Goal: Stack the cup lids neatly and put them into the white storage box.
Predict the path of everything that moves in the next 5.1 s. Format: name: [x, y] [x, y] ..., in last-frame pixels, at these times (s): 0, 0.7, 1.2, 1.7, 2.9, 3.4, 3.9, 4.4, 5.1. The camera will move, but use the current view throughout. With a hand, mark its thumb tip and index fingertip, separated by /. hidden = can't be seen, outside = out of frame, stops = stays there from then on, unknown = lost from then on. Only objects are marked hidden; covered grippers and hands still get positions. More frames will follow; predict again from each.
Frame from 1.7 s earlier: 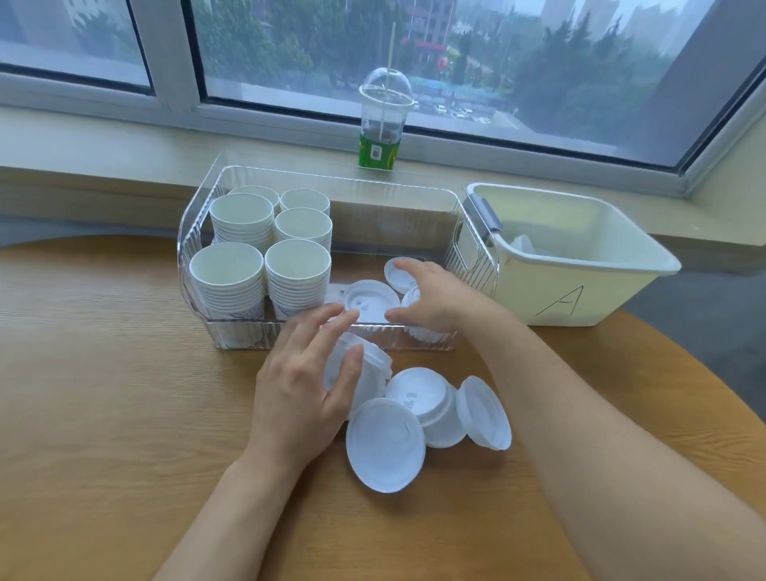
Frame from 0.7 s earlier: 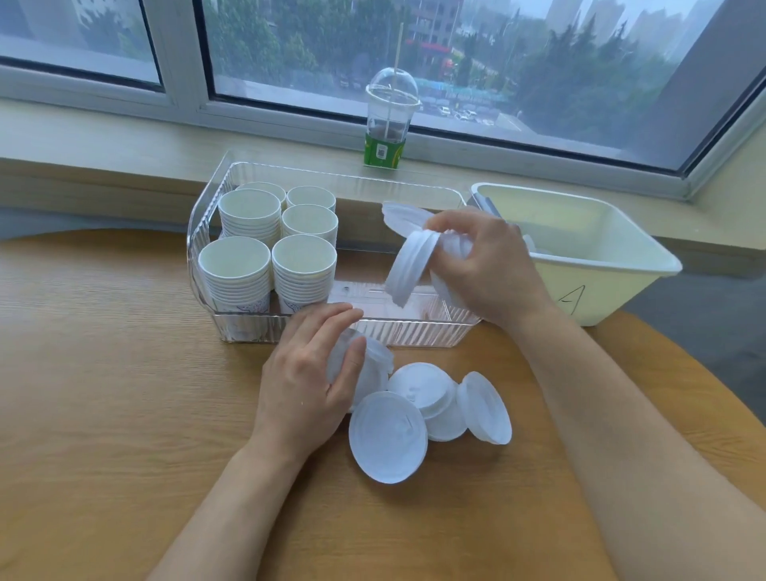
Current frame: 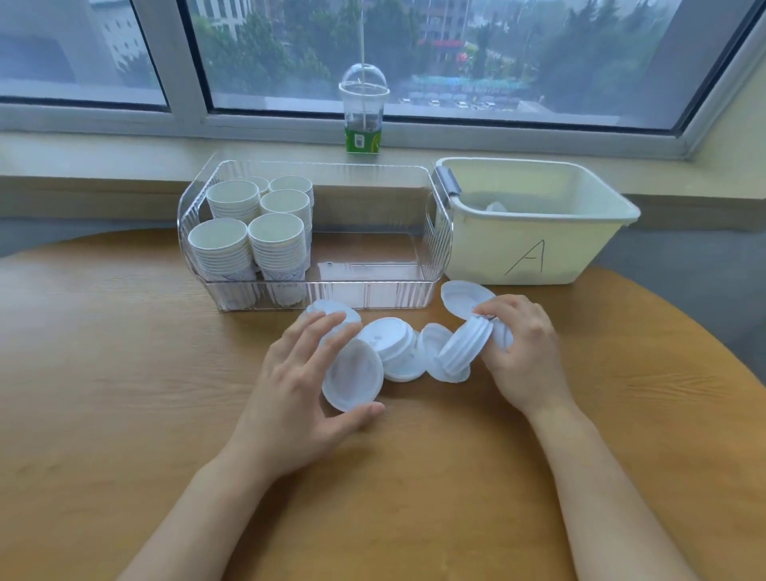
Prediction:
white cup lid stack: [353, 376] [355, 372] [355, 370] [364, 367] [353, 350] [362, 364] [382, 371] [362, 364] [364, 370]
small bunch of white cup lids: [468, 343] [497, 345] [494, 355] stops
white cup lid: [466, 298] [453, 316] stops
left hand: [382, 404]/[358, 324] [378, 409]/[362, 328] [383, 408]/[349, 322] [384, 408]/[362, 328] [372, 384]/[340, 306] [386, 399]/[366, 323] [401, 423]/[383, 326] [383, 406]/[368, 322] [387, 410]/[373, 329]
right hand: [481, 333]/[472, 316] [470, 354]/[485, 291] [381, 395]/[389, 335] [379, 391]/[390, 333] [393, 375]/[391, 378] [398, 389]/[391, 351] [398, 417]/[395, 327] [414, 384]/[431, 306] [421, 374]/[438, 313]

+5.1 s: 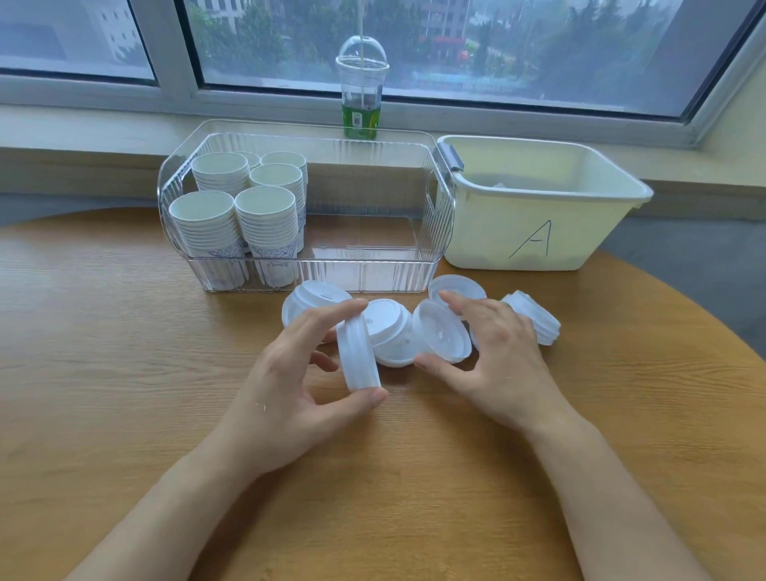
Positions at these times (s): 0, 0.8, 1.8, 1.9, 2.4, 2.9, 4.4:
white cup lid stack: [357, 351] [369, 353] [364, 358] [355, 353] [337, 335] [340, 336] [364, 357]
white cup lid: [440, 331] [392, 351] hidden hidden hidden hidden hidden
white cup lid: [384, 321] [384, 321] [384, 321] [384, 321] [390, 328] [394, 322] [381, 354]
left hand: [381, 393]/[367, 305] [383, 401]/[374, 306] [392, 403]/[379, 309] [383, 394]/[368, 306] [367, 376]/[343, 291] [368, 378]/[345, 296] [385, 402]/[369, 309]
right hand: [419, 356]/[438, 294] [386, 406]/[391, 309] [372, 398]/[378, 310] [385, 358]/[381, 303] [385, 381]/[420, 348] [386, 366]/[409, 299] [392, 390]/[399, 298]

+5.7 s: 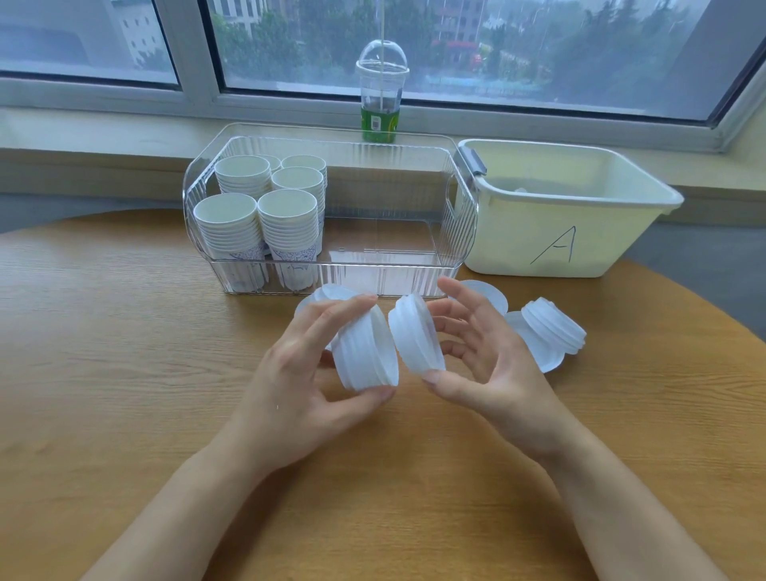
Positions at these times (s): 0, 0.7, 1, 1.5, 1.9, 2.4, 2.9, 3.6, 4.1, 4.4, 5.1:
white cup lid stack: [364, 350] [380, 360] [381, 370] [298, 306] [364, 341] [350, 325] [361, 334] [389, 362] [338, 321] [324, 321] [343, 333]
white cup lid: [416, 335] [405, 360] hidden hidden hidden hidden hidden hidden hidden hidden hidden
white cup lid: [336, 295] [336, 295] [336, 295] [350, 304] [414, 325] [418, 340] [437, 330] [414, 356] hidden hidden hidden
white cup lid: hidden [306, 318] [306, 318] [340, 335] [359, 344] [395, 361] [395, 361] [395, 361] [395, 361] [406, 356] [435, 319]
left hand: [388, 391]/[373, 300] [400, 412]/[391, 312] [404, 416]/[403, 317] [331, 340]/[293, 259] [387, 384]/[370, 294] [372, 361]/[347, 276] [383, 373]/[363, 285] [407, 403]/[402, 310] [359, 360]/[340, 273] [348, 359]/[327, 273] [363, 371]/[346, 282]
right hand: [423, 381]/[437, 287] [405, 412]/[407, 311] [395, 412]/[402, 313] [396, 383]/[410, 307] [431, 363]/[419, 299] [406, 373]/[422, 308] [425, 367]/[460, 269] [419, 382]/[431, 301] [403, 374]/[401, 331] [402, 398]/[430, 377] [426, 352]/[449, 288]

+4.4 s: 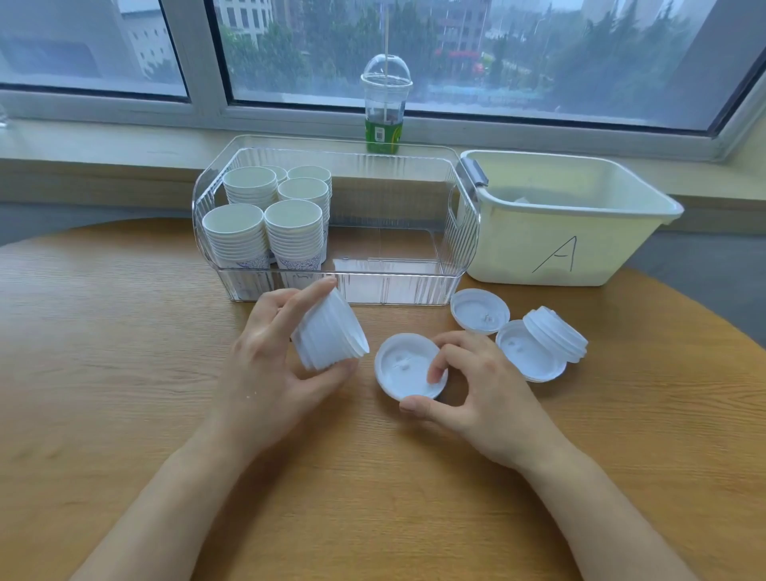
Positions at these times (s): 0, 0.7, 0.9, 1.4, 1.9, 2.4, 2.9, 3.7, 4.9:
white cup lid stack: [329, 329] [348, 342] [361, 352] [379, 362] [385, 350] [373, 345] [258, 305] [243, 307] [243, 307]
white cup lid: [409, 365] [438, 330] [416, 338] [400, 354] hidden hidden hidden hidden hidden
white cup lid: hidden [444, 363] [444, 363] [444, 363] [444, 363] [444, 363] [444, 363] [429, 349] [366, 348]
small bunch of white cup lids: [555, 334] [555, 334] [555, 334] [555, 334] [555, 334] [555, 334] [555, 334] [555, 334] [482, 345]
white cup lid: [529, 352] [529, 352] [529, 352] [529, 352] [529, 352] [529, 352] [529, 352] [529, 352] [459, 367]
left hand: [352, 367]/[332, 283] [367, 378]/[351, 291] [385, 391]/[370, 302] [401, 414]/[386, 309] [404, 404]/[376, 306] [396, 394]/[362, 298] [300, 327]/[238, 268] [340, 327]/[287, 263] [388, 388]/[367, 305]
right hand: [405, 406]/[433, 385] [429, 360]/[452, 297] [418, 373]/[432, 301] [407, 399]/[413, 311] [396, 393]/[407, 308] [389, 390]/[408, 308] [406, 387]/[423, 312] [415, 378]/[434, 309] [457, 356]/[467, 313]

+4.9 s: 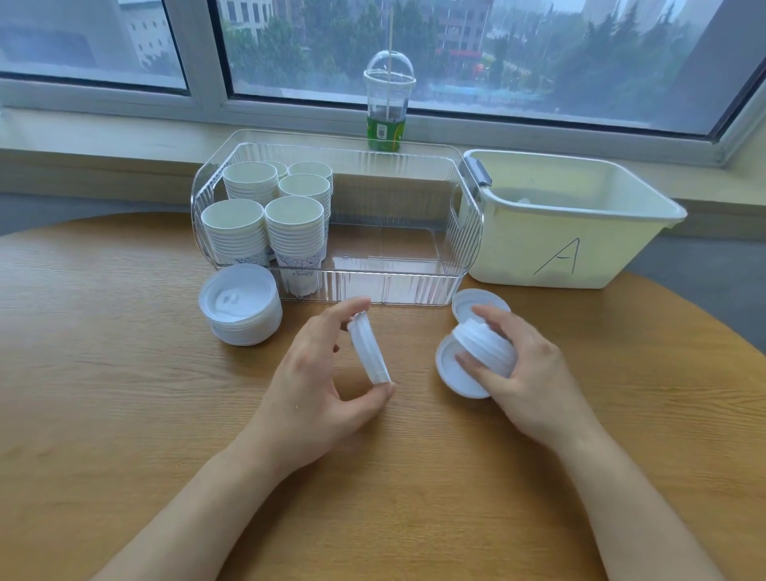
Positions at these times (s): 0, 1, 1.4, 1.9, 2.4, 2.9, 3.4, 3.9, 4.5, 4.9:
white cup lid: [370, 349] [377, 354] [381, 352] [387, 354] [400, 364] [404, 367] [389, 367] [385, 358] [396, 365] [402, 369]
small bunch of white cup lids: [483, 346] [454, 363] [456, 344] [448, 390] [448, 390] [448, 390] [442, 387] [456, 365] [412, 360] [418, 363]
white cup lid: [462, 369] [455, 497] stops
white cup lid: hidden hidden hidden [422, 346] [416, 361] hidden hidden hidden hidden hidden
left hand: [389, 389]/[368, 304] [393, 392]/[381, 305] [398, 392]/[379, 310] [403, 394]/[385, 312] [411, 409]/[405, 315] [417, 416]/[410, 317] [404, 404]/[400, 326] [396, 393]/[388, 315] [408, 406]/[403, 320] [411, 410]/[408, 321]
right hand: [459, 357]/[469, 313] [425, 388]/[444, 317] [441, 367]/[466, 292] [423, 379]/[439, 302] [422, 402]/[430, 310] [420, 401]/[428, 314] [435, 424]/[439, 323] [440, 397]/[451, 312] [416, 397]/[423, 314] [423, 403]/[426, 312]

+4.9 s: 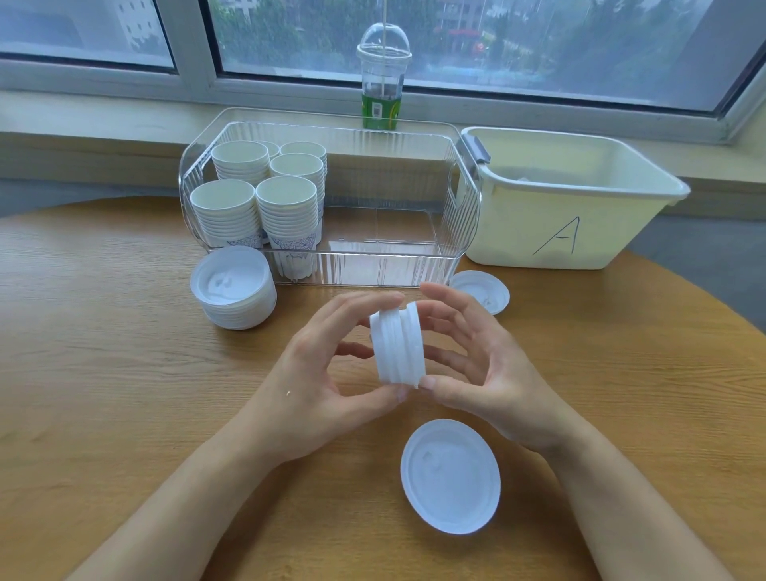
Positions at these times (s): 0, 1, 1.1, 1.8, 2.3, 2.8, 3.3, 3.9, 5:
white cup lid: [394, 345] [389, 353] [387, 350] [376, 340] [381, 344] [399, 351] [386, 359] [369, 342] [376, 341]
white cup lid: [450, 476] [450, 476] [454, 473] [446, 365] [443, 334] [418, 349] hidden hidden hidden
white cup lid: [480, 291] [480, 291] [480, 291] [480, 291] [480, 291] [480, 291] [480, 291] [472, 314] [418, 336]
left hand: [407, 391]/[403, 301] [403, 393]/[405, 314] [401, 389]/[401, 311] [391, 378]/[390, 299] [396, 383]/[394, 304] [405, 398]/[410, 314] [408, 400]/[408, 315] [391, 379]/[388, 299] [400, 385]/[390, 299]
right hand: [419, 383]/[422, 293] [445, 435]/[415, 358] [445, 430]/[416, 367] [427, 413]/[429, 308] [443, 376]/[448, 283] [425, 399]/[422, 308] [415, 377]/[418, 304] [459, 350]/[461, 329] [426, 374]/[440, 281]

